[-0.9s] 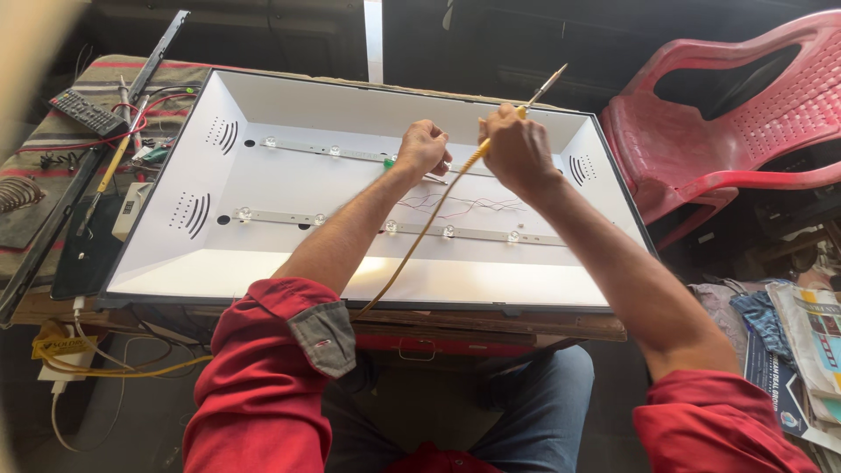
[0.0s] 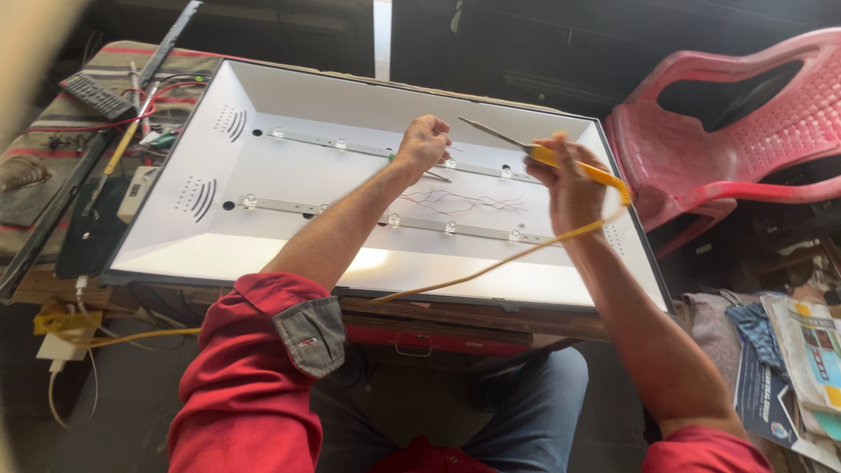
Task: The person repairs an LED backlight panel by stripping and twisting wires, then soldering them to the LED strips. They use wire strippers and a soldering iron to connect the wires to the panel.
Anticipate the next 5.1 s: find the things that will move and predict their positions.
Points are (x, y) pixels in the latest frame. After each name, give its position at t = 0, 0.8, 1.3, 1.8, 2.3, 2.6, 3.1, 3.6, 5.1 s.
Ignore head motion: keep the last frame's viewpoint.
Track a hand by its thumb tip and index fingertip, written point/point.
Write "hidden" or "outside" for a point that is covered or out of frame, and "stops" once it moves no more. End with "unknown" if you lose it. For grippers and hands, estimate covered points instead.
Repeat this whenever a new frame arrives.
yellow soldering iron: (543, 155) hidden hidden (609, 117) (526, 163) (529, 172) (522, 178) (514, 178) outside
thin red wire: (453, 145) (455, 142) (455, 143) (456, 143) (456, 143) (458, 142) (448, 138) hidden (383, 168)
left hand: (446, 132)/(451, 129) (456, 136)/(462, 134) (454, 119)/(457, 110) (456, 119)/(460, 119) (460, 142)/(462, 147) (459, 143)/(453, 135) (429, 145)/(443, 133) (439, 142)/(436, 122) outside
right hand: (567, 142)/(549, 143) (790, 400)/(777, 400) unknown

